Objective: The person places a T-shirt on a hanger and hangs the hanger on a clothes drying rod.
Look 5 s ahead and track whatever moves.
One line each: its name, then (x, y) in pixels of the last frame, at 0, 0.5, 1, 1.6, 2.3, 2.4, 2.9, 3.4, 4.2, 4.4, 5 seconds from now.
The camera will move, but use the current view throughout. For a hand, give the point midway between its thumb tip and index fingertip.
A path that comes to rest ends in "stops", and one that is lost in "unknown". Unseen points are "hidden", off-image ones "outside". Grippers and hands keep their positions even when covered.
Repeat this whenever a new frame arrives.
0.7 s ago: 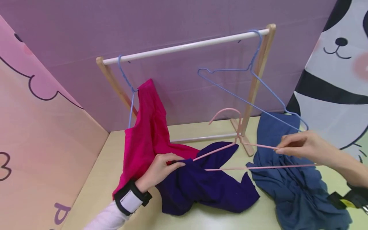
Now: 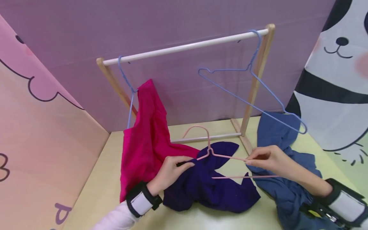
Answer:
pink hanger: (210, 153) (200, 156) (193, 153) (192, 152) (187, 149) (186, 147) (181, 147) (193, 155) (199, 155) (203, 158) (222, 153)
dark purple T-shirt: (204, 182) (204, 182) (202, 180) (203, 180) (206, 179) (207, 179) (216, 174) (216, 177) (214, 178) (215, 180) (219, 183)
left hand: (195, 163) (197, 159) (190, 157) (189, 156) (184, 153) (182, 151) (177, 153) (189, 160) (193, 158) (197, 161) (195, 164)
right hand: (248, 163) (234, 166) (249, 153) (220, 171) (246, 184) (249, 182) (266, 165) (247, 157) (246, 173) (242, 176) (258, 174)

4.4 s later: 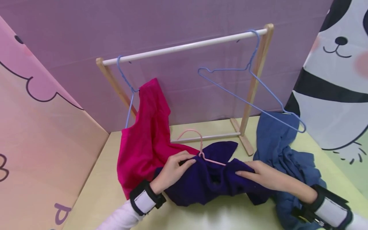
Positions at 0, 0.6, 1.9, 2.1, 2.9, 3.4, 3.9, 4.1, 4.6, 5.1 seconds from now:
pink hanger: (202, 157) (221, 152) (233, 136) (238, 123) (189, 72) (176, 76) (172, 81) (171, 81) stops
dark purple T-shirt: (214, 180) (219, 182) (234, 176) (235, 163) (191, 132) (180, 133) (176, 138) (175, 138) (177, 143) (186, 141)
left hand: (197, 160) (195, 163) (174, 142) (170, 143) (175, 160) (174, 166) (175, 170) (175, 170) (183, 198) (208, 199)
right hand: (241, 175) (257, 173) (283, 181) (285, 172) (213, 120) (190, 118) (182, 119) (181, 120) (175, 127) (170, 144)

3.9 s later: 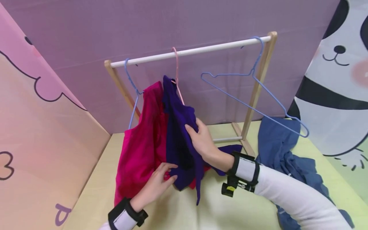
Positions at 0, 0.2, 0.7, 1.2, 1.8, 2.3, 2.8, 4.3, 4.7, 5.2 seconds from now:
dark purple T-shirt: (183, 139) (182, 140) (184, 145) (194, 141) stops
slate blue T-shirt: (286, 163) (286, 163) (286, 163) (286, 163) (286, 163) (286, 163) (286, 163) (292, 173) (279, 168) (257, 173)
left hand: (178, 172) (178, 172) (186, 200) (211, 201) (226, 178) (227, 179) (232, 181) (227, 169) (220, 160) (226, 173)
right hand: (187, 122) (185, 122) (179, 129) (174, 146) (204, 156) (260, 179) unknown

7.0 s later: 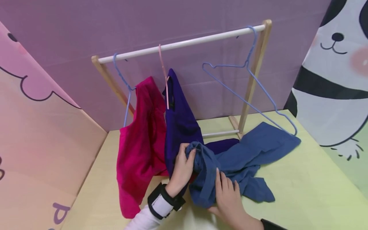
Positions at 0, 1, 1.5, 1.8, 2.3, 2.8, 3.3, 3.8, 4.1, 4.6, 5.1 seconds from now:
slate blue T-shirt: (230, 165) (230, 164) (232, 172) (229, 173) (224, 168) (229, 164) (231, 175) stops
blue wire hanger: (246, 65) (246, 65) (246, 65) (246, 65) (246, 65) (246, 65) (246, 65) (246, 65) (247, 66) (247, 66) (251, 57)
left hand: (195, 148) (185, 151) (187, 159) (184, 152) (174, 143) (170, 143) (188, 153) (190, 154) stops
right hand: (212, 189) (244, 148) unknown

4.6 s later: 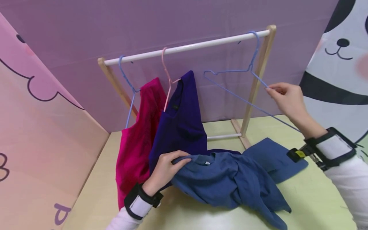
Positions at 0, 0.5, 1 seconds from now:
blue wire hanger: (251, 70) (255, 61) (274, 73)
right hand: (268, 88) (273, 80) (293, 92)

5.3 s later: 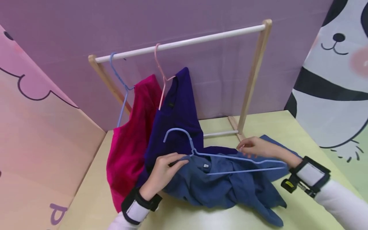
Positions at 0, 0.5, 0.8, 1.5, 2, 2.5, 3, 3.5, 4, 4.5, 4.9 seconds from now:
slate blue T-shirt: (229, 182) (226, 181) (226, 182) (223, 180) (225, 179) (227, 180) (227, 182) (229, 183) (230, 184) (232, 185) (235, 189)
blue wire hanger: (194, 153) (180, 147) (181, 148) (177, 146) (179, 149) (183, 152) (184, 150) (189, 152) (198, 154) (213, 151) (222, 149)
left hand: (188, 160) (178, 155) (178, 155) (175, 154) (176, 157) (178, 159) (179, 158) (184, 160) (190, 161) (187, 162) (186, 163)
right hand: (238, 147) (215, 156) (207, 160) (237, 165) (260, 160) (255, 154) (242, 153) (239, 161) (234, 162) (250, 164) (261, 164)

